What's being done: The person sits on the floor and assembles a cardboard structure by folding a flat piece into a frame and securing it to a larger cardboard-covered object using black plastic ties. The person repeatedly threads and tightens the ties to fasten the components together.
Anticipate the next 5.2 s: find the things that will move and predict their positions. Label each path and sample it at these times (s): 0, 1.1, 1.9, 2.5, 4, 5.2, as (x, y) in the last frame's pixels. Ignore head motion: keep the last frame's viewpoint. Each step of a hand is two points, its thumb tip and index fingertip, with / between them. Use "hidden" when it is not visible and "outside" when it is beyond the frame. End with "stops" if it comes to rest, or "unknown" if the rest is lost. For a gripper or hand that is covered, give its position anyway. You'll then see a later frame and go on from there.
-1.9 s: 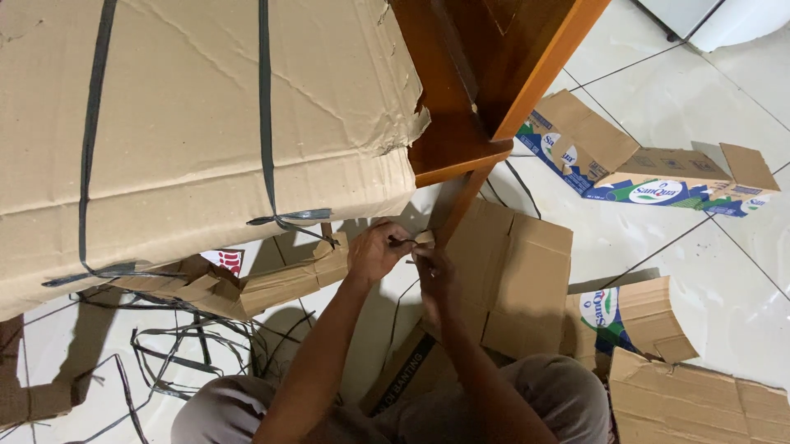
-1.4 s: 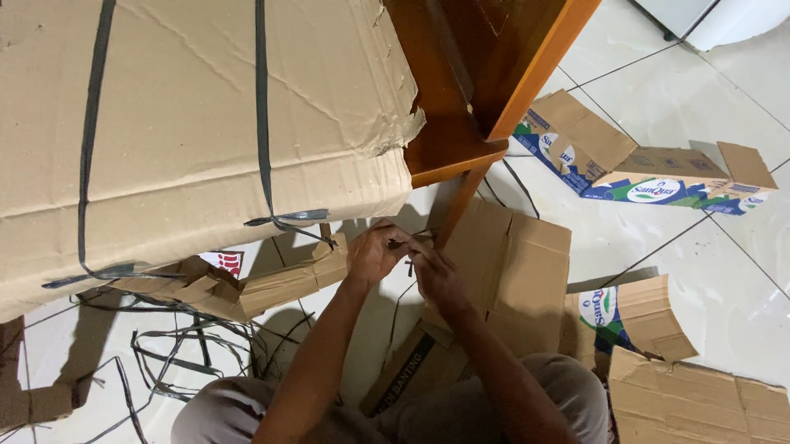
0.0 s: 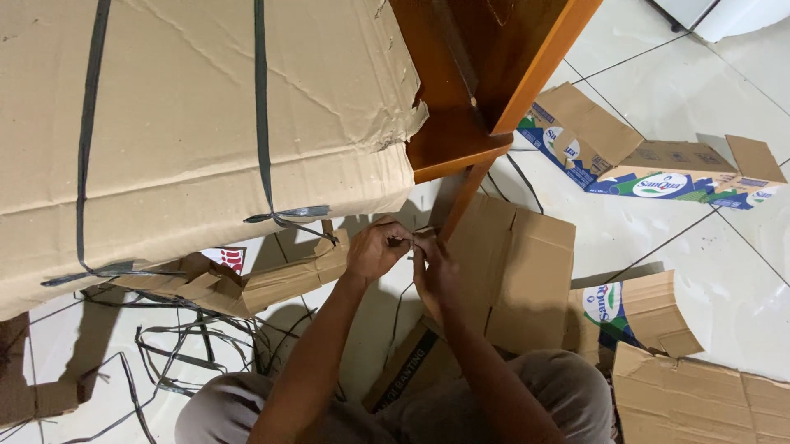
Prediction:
short black plastic tie: (399, 303) (399, 303) (399, 303) (399, 303) (401, 303) (373, 311)
folded cardboard strip: (337, 264) (337, 264) (337, 264) (337, 264) (347, 258) (351, 249)
left hand: (408, 243)/(410, 238) (407, 246)/(409, 241) (406, 242)/(405, 243) (399, 240)/(400, 235) (335, 275)/(316, 247) (314, 277)/(313, 259)
right hand: (419, 250)/(413, 246) (414, 248)/(411, 247) (419, 257)/(414, 263) (401, 306)/(401, 300) (411, 318)/(413, 310) (397, 330)/(399, 330)

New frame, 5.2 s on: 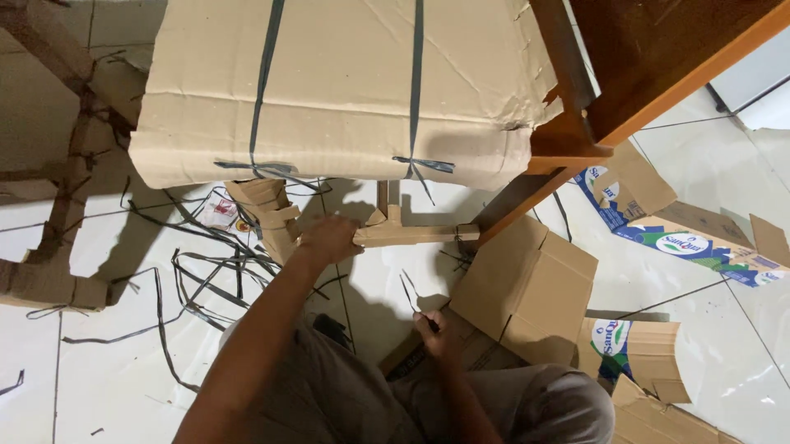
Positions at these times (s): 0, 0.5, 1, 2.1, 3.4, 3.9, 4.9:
short black plastic tie: (409, 294) (395, 279) (369, 251) (371, 236) (368, 233) (378, 223) (386, 235)
left hand: (354, 251)/(356, 234) (355, 247)/(347, 244) (355, 245)/(347, 249) (365, 225)/(353, 237) (366, 211)/(365, 217) (372, 217)/(371, 220) (381, 235)/(383, 237)
right hand: (418, 319)/(417, 320) (397, 290)/(394, 288) (373, 230)/(372, 237) (374, 230)/(377, 236) (376, 236)/(378, 238) (377, 229)/(377, 249) (395, 242)/(391, 244)

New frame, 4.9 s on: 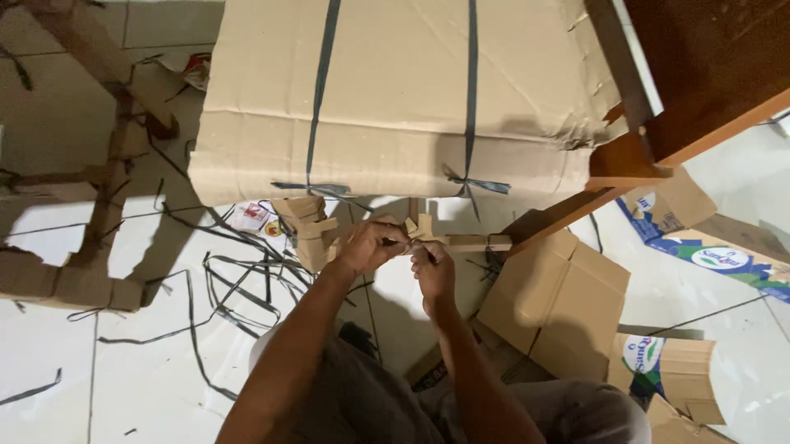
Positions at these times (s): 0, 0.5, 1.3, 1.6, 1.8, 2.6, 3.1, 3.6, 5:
left hand: (405, 243)/(407, 245) (404, 245)/(402, 244) (402, 247)/(403, 245) (400, 246)/(404, 240) (399, 243)/(405, 238) (402, 251)/(400, 244) (394, 241)/(395, 239) (392, 233)/(393, 234) (391, 225)/(389, 228)
right hand: (417, 249)/(413, 251) (409, 257)/(414, 256) (413, 244)/(418, 245) (412, 246)/(413, 246) (411, 250)/(407, 247) (409, 251)/(410, 250) (410, 261)/(405, 261) (408, 271)/(404, 264) (400, 264)/(392, 260)

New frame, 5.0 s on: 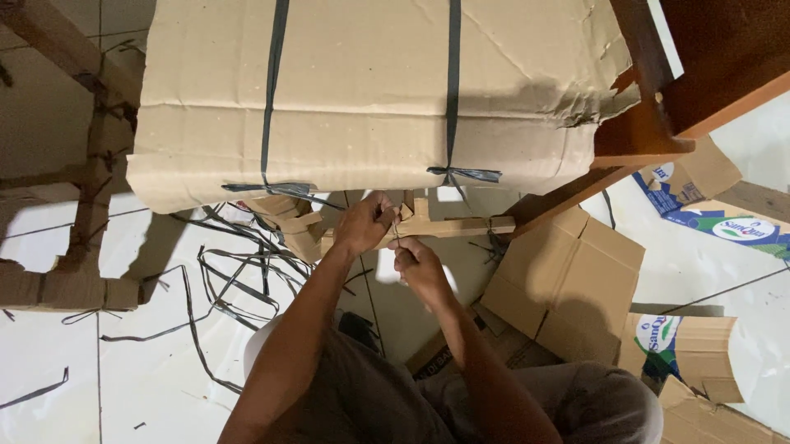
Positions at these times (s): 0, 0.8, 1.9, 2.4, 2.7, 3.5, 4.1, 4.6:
left hand: (389, 211)/(389, 214) (392, 204)/(390, 210) (395, 232)/(398, 226) (401, 227)/(401, 224) (401, 231)/(396, 219) (399, 231)/(402, 228) stops
right hand: (401, 251)/(393, 247) (403, 251)/(405, 252) (404, 252)/(403, 251) (416, 255)/(407, 246) (403, 251)/(407, 237) (401, 245)/(396, 245) (406, 235)/(404, 237) (407, 234)/(403, 232)

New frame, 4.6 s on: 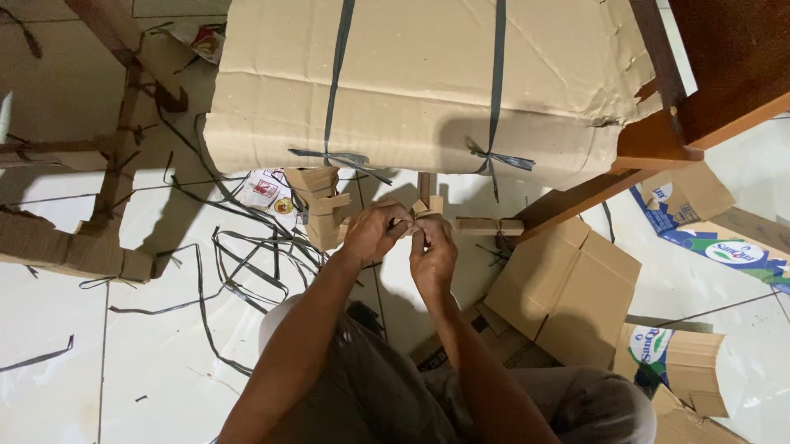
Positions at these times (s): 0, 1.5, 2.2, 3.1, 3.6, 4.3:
left hand: (407, 224)/(409, 222) (404, 225)/(405, 223) (405, 226)/(404, 225) (407, 220)/(410, 215) (372, 224)/(367, 221) (374, 222)/(371, 214)
right hand: (418, 228)/(415, 225) (413, 225)/(409, 224) (412, 235)/(416, 240) (417, 293)/(423, 296) (425, 310)/(427, 309) (428, 308)/(430, 309)

